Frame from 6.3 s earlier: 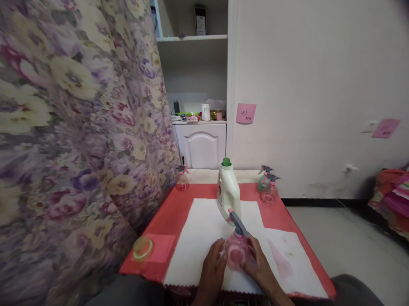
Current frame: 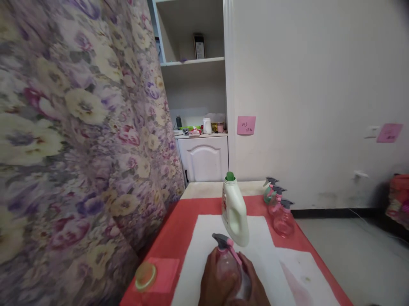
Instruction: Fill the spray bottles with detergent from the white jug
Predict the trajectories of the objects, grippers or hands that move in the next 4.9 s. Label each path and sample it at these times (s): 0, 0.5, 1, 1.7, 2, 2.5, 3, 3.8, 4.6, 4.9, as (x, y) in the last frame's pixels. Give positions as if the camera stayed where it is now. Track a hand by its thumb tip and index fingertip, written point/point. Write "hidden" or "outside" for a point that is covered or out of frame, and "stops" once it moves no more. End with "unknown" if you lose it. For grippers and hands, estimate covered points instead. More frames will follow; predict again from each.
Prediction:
clear pink spray bottle body: (228, 272) (241, 280) (240, 279) (241, 273) (239, 274) (239, 278) (240, 279) (243, 279) stops
grey and pink spray head with tube: (223, 242) (239, 249) (236, 250) (235, 242) (233, 244) stops
left hand: (230, 274)/(221, 248) (239, 259)/(240, 247) (242, 261)/(241, 254) (244, 257)/(238, 247) (242, 258)/(237, 249) (241, 258)/(234, 252) (239, 259)/(233, 254) (240, 258)/(235, 252) stops
right hand: (232, 301)/(239, 255) (232, 298)/(236, 254) (236, 297)/(237, 252) (231, 291)/(236, 252) (233, 294)/(236, 252) (233, 295)/(237, 254) (234, 294)/(238, 256) stops

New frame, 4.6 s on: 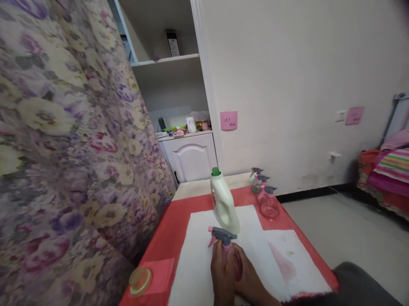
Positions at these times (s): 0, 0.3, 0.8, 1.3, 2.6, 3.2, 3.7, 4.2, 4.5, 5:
clear pink spray bottle body: (234, 263) (233, 264) (233, 258) (231, 262) (228, 261) (228, 261) (228, 260) (229, 260) (233, 256) (216, 252)
grey and pink spray head with tube: (222, 235) (221, 237) (216, 228) (209, 229) (150, 231) (168, 231) stops
left hand: (229, 247)/(225, 240) (228, 246)/(226, 242) (222, 238)/(219, 233) (216, 237)/(212, 233) (161, 232)/(155, 230) (172, 228)/(171, 231) unknown
right hand: (226, 280)/(230, 244) (226, 279)/(230, 245) (229, 276)/(233, 241) (229, 284)/(233, 249) (233, 282)/(235, 248) (231, 280)/(234, 249) (234, 281)/(234, 248) (234, 280)/(234, 247) (233, 276)/(237, 245) (215, 267)/(224, 239)

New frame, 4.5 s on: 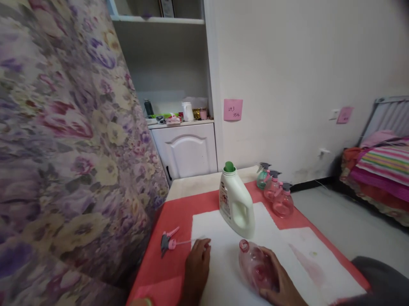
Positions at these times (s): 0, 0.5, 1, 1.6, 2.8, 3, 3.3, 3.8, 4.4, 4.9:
clear pink spray bottle body: (257, 266) (238, 263) (241, 264) (237, 261) (232, 265) (232, 263) (230, 262) (226, 260) stops
white detergent jug with green spout: (236, 201) (236, 201) (236, 201) (235, 203) (302, 246) (306, 247) (306, 248) (300, 247) (296, 240) (294, 236)
left hand: (211, 249)/(212, 244) (244, 280)/(231, 243) (239, 279)/(232, 243) (236, 277)/(229, 240) (236, 253)/(236, 234) (237, 255)/(241, 238) (234, 250)/(238, 242) (230, 249)/(235, 239) (232, 247)/(235, 239) (233, 245)/(237, 237)
right hand: (263, 292)/(259, 251) (240, 283)/(245, 246) (261, 229)/(262, 216) (240, 202)/(246, 216) (303, 254)/(306, 244) (307, 253)/(309, 240) (307, 255)/(308, 240) (296, 253)/(302, 237) (287, 246)/(292, 227) (282, 243)/(288, 223)

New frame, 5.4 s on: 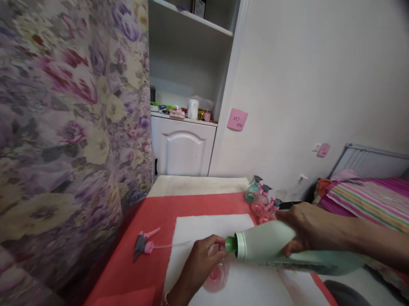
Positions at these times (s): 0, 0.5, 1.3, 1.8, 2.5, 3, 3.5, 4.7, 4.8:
right hand: (285, 256)/(289, 233) (282, 253)/(286, 230) (282, 252)/(284, 228) (282, 254)/(284, 228) (282, 253)/(284, 227) (282, 253)/(283, 227) (283, 253)/(284, 227) (280, 249)/(285, 226) (280, 250)/(285, 227)

